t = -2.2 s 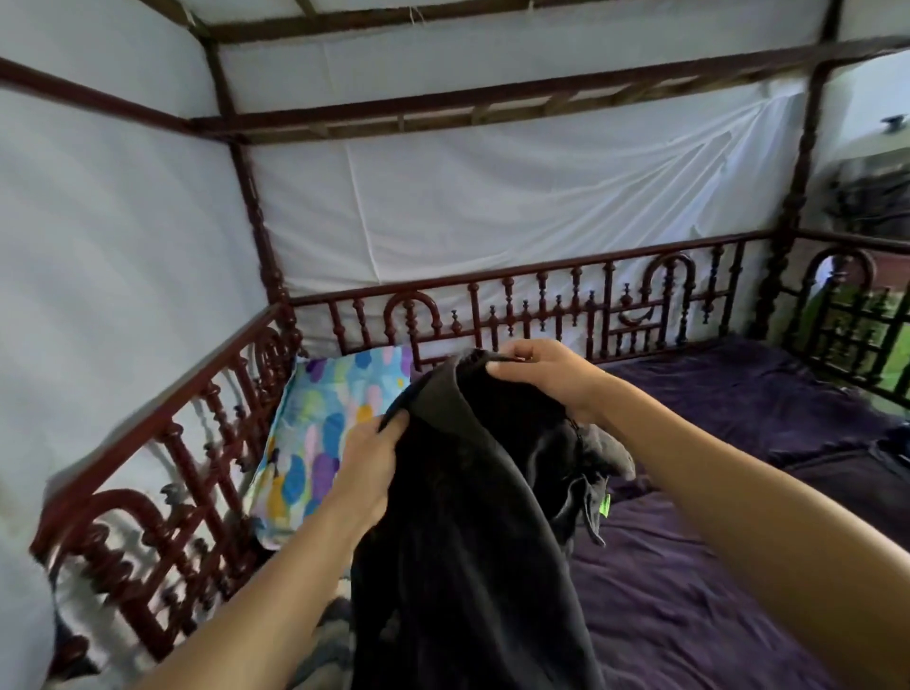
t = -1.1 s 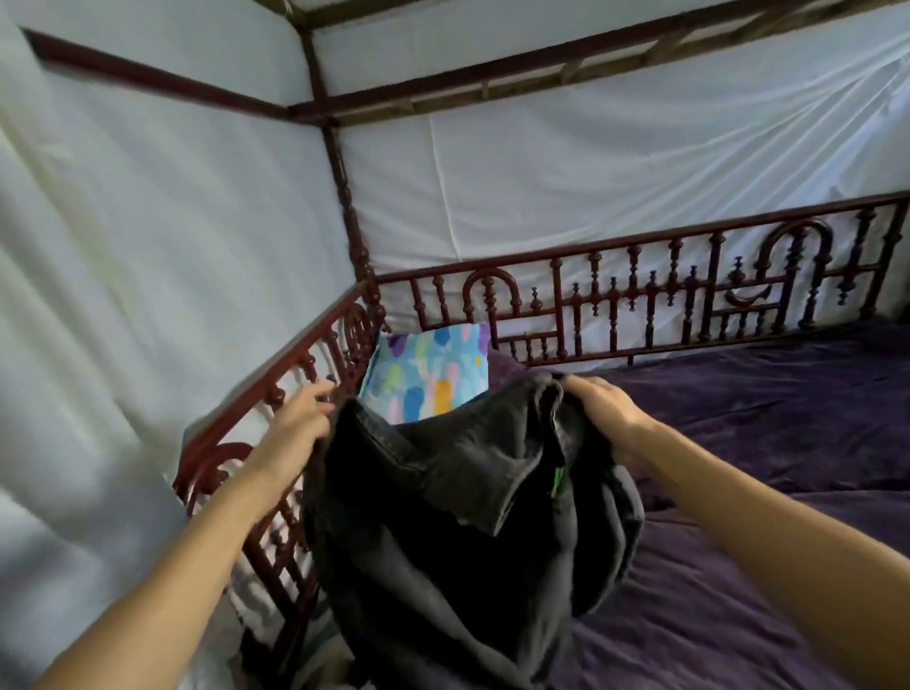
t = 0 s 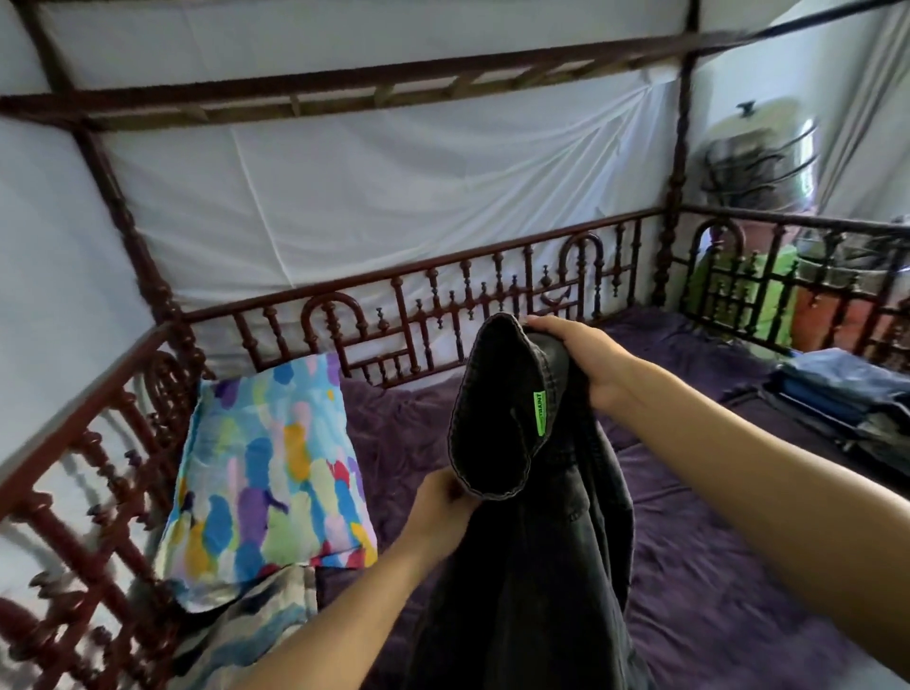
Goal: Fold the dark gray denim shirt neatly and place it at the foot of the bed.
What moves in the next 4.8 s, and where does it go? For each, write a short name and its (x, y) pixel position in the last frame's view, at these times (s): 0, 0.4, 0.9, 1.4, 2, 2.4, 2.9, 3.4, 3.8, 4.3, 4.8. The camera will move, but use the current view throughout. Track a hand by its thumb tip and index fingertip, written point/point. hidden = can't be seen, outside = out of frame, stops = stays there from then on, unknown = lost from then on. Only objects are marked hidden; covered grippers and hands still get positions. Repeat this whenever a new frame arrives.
dark gray denim shirt: (533, 526) (450, 516) (418, 455) (569, 498) (680, 551) (680, 551) (670, 564) (645, 519) (648, 521) (656, 498) (676, 501)
left hand: (488, 486)/(482, 500) (352, 301)/(350, 327) (318, 288)/(306, 272) (563, 322)/(555, 331) (711, 368)/(707, 367) (628, 484)/(619, 484) (550, 501)/(532, 508) (510, 461)/(509, 459) (535, 458)/(534, 429) (573, 432)/(571, 428) (743, 495)/(738, 493)
right hand: (518, 323)/(514, 345) (472, 463)/(492, 428) (457, 353)/(470, 387) (696, 418)/(684, 441) (868, 474)/(868, 492) (758, 484)/(757, 490) (639, 468)/(626, 440) (613, 422)/(613, 423) (628, 453)/(626, 454) (683, 420)/(682, 421) (748, 480)/(749, 497)

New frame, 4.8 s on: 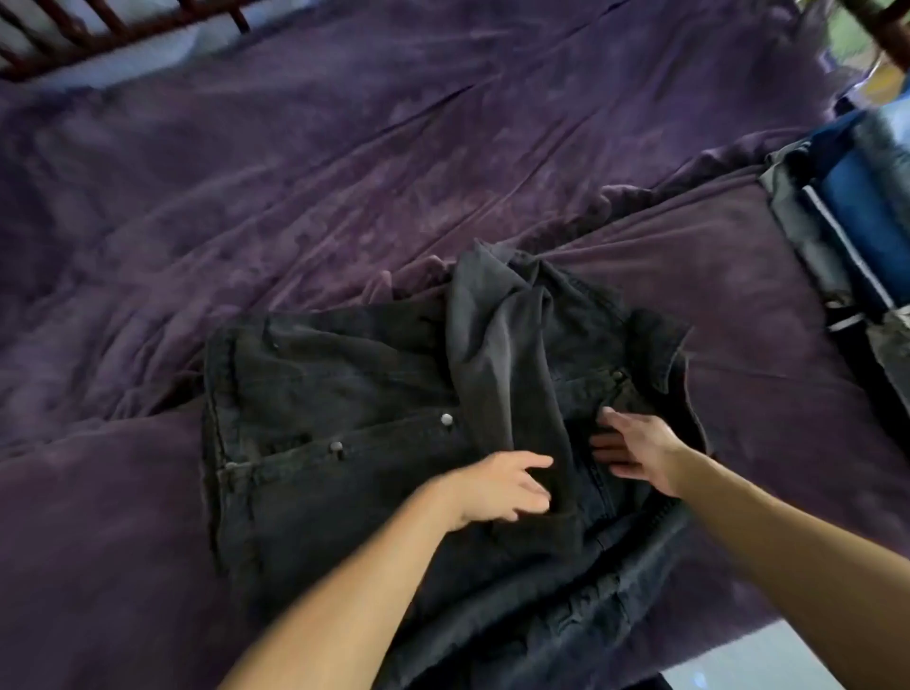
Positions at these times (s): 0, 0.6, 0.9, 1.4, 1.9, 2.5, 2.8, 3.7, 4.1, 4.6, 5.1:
dark gray denim shirt: (448, 448) (481, 448) (474, 459) (453, 474) (443, 500) (460, 512) (479, 456) (450, 448) (434, 451) (457, 377) (439, 381)
left hand: (544, 501)/(552, 468) (468, 344)/(447, 338) (470, 554)/(464, 575) outside outside (353, 357)/(369, 348) (511, 329)/(505, 312) (316, 645)/(335, 589) (262, 606)/(288, 588) (286, 349)/(276, 318) (497, 373)/(526, 334)
right hand: (604, 410)/(596, 425) (612, 491)/(617, 493) (602, 556)/(598, 555) (552, 678)/(571, 684) (583, 640)/(601, 674) (644, 605)/(647, 642) (656, 570)/(653, 572) (620, 593)/(590, 546) (624, 544)/(602, 528) (530, 243)/(529, 207) (652, 344)/(679, 357)

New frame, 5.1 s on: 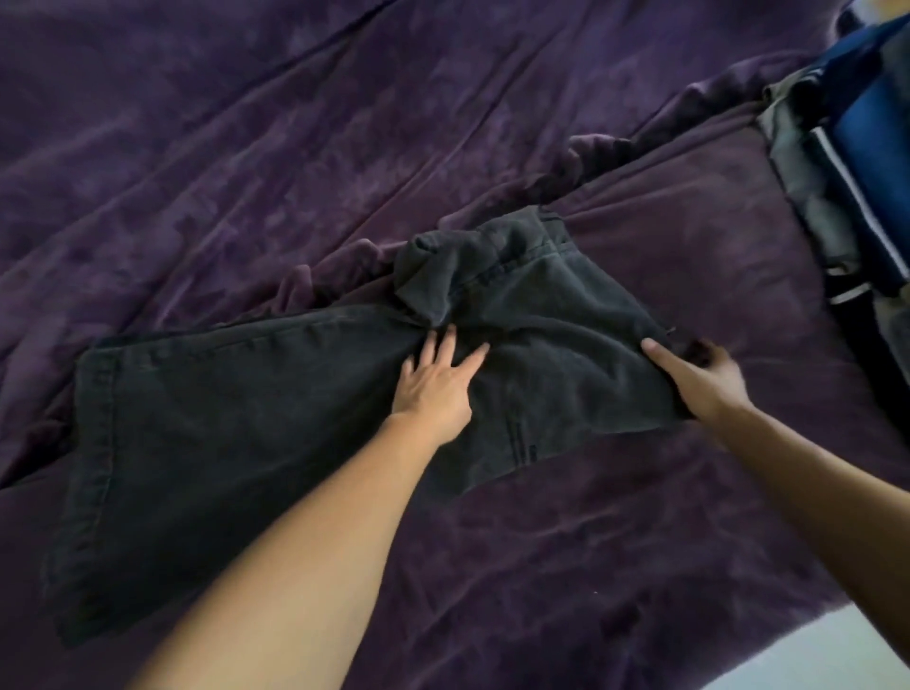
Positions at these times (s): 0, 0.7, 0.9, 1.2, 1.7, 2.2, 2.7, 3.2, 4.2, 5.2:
dark gray denim shirt: (384, 398) (280, 436) (280, 439) (338, 408) (402, 391) (270, 468) (170, 465) (225, 445) outside outside
left hand: (454, 388)/(486, 334) (193, 513)/(199, 484) (210, 465)/(216, 433) (351, 411)/(339, 362) (413, 418)/(416, 368) (208, 402)/(272, 401) outside (116, 466)/(60, 457) outside/(787, 503) outside
right hand: (640, 341)/(668, 349) (300, 489)/(326, 415) (344, 459)/(330, 424) (463, 393)/(518, 336) (625, 333)/(595, 345) (360, 384)/(368, 368) (112, 542)/(121, 506) (299, 413)/(361, 387) outside outside

